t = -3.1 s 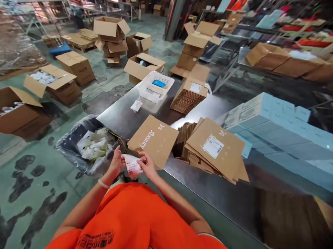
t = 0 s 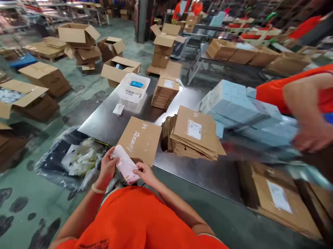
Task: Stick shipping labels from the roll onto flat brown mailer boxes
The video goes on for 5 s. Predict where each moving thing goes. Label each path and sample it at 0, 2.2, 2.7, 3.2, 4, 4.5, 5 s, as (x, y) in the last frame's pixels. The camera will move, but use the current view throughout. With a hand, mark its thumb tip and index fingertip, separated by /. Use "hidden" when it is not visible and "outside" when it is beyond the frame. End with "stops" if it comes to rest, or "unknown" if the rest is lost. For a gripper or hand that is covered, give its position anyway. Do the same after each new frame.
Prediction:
strip of shipping labels: (125, 164) (130, 169) (123, 172) (127, 167) (115, 167) (121, 164) (131, 163)
flat brown mailer box: (139, 140) hidden (194, 128) (194, 128) (194, 128) (194, 128) hidden
left hand: (121, 155)/(116, 148) (133, 166)/(133, 156) (114, 157)/(116, 155) unknown

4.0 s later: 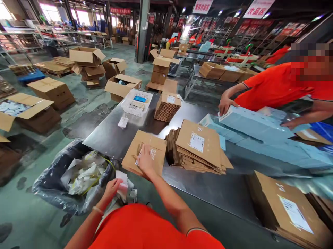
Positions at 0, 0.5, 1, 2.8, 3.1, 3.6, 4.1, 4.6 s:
strip of shipping labels: (122, 184) (128, 180) (139, 180) (130, 186) (123, 185) (127, 184) (129, 187) (132, 190)
flat brown mailer box: (145, 154) (146, 156) hidden (201, 144) (201, 144) (201, 144) hidden hidden
flat brown mailer box: hidden hidden (145, 155) (145, 155) (145, 155) (147, 153) (202, 143) (200, 143)
left hand: (123, 180)/(123, 184) (128, 168)/(128, 162) (142, 184)/(141, 173) (134, 190)/(132, 191) (126, 174)/(125, 171) (130, 170)/(129, 167) unknown
right hand: (140, 156)/(145, 145) (161, 166)/(163, 163) unknown

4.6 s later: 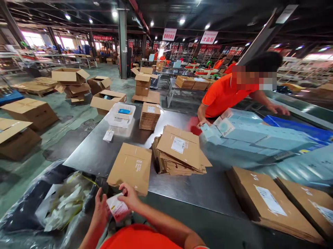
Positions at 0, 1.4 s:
strip of shipping labels: (118, 207) (120, 189)
left hand: (107, 192)/(104, 189) (122, 191)/(121, 185)
right hand: (118, 201)/(118, 193) (125, 184)/(124, 188)

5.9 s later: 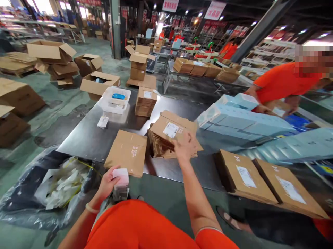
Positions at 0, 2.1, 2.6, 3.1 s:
strip of shipping labels: (121, 178) (111, 176) (120, 175) (115, 180)
flat brown mailer box: (127, 151) (128, 149) (173, 128) (174, 132)
left hand: (122, 176)/(122, 167) (110, 166)/(110, 162) (122, 176)/(122, 166) (107, 169)/(107, 167)
right hand: (172, 139)/(176, 134) (140, 156)/(144, 151) (176, 136)/(184, 132) (116, 174)/(118, 172)

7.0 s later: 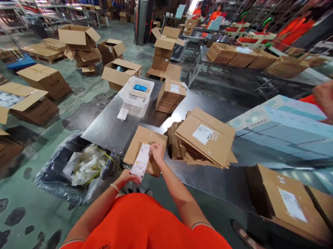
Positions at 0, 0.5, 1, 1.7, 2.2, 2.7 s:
strip of shipping labels: (135, 177) (124, 174) (131, 180) (131, 180) (133, 177) (135, 174)
flat brown mailer box: (146, 149) (146, 149) (151, 149) (151, 149) (149, 149) (213, 127)
white shipping label: (142, 158) (150, 149) (156, 152) (155, 151) (149, 151) (208, 129)
left hand: (142, 177)/(140, 175) (127, 167)/(127, 164) (134, 170)/(137, 160) (134, 169)/(136, 160) unknown
right hand: (150, 148)/(150, 150) (139, 154)/(145, 145) (146, 166)/(153, 151) (144, 173)/(145, 160) (164, 157)/(166, 161) (238, 148)/(233, 148)

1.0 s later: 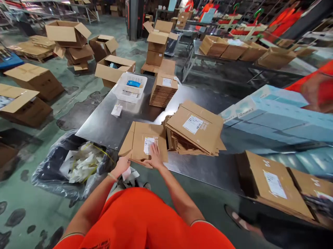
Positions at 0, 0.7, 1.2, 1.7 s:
strip of shipping labels: (127, 174) (127, 174) (129, 170) (130, 166)
flat brown mailer box: (145, 142) (145, 142) (143, 142) (200, 116)
white shipping label: (150, 145) (150, 145) (143, 145) (196, 119)
right hand: (142, 160)/(147, 145) (139, 166)/(140, 154) (158, 150)/(160, 153) (222, 134)/(220, 135)

